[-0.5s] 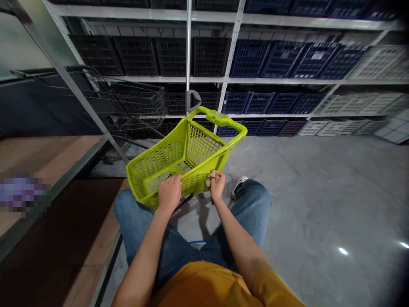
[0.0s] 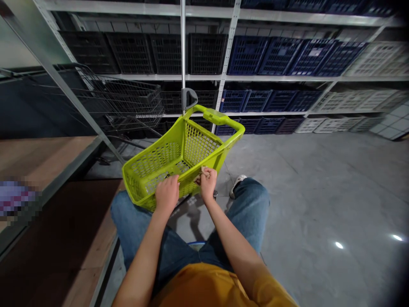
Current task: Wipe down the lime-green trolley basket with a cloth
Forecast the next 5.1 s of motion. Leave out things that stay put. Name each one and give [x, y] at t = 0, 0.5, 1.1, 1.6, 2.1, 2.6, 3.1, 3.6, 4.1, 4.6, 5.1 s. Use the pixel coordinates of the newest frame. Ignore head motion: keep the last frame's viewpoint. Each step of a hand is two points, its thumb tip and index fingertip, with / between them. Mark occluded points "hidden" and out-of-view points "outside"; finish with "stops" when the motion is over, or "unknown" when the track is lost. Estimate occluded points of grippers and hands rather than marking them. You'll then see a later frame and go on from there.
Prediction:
small beige patterned cloth: [203, 175] [198, 176] [191, 177] [188, 191] [182, 196] [184, 193] [198, 168] [191, 197] [198, 190] [207, 165] [221, 158]

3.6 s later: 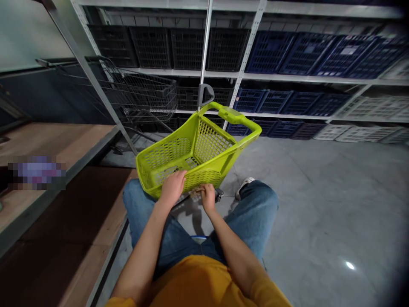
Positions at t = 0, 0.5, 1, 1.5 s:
small beige patterned cloth: [198, 192] [206, 185] [219, 161] [233, 156]
right hand: [205, 191]/[201, 189] [209, 191]/[206, 188] [220, 168]/[219, 163] [233, 162]/[236, 155]

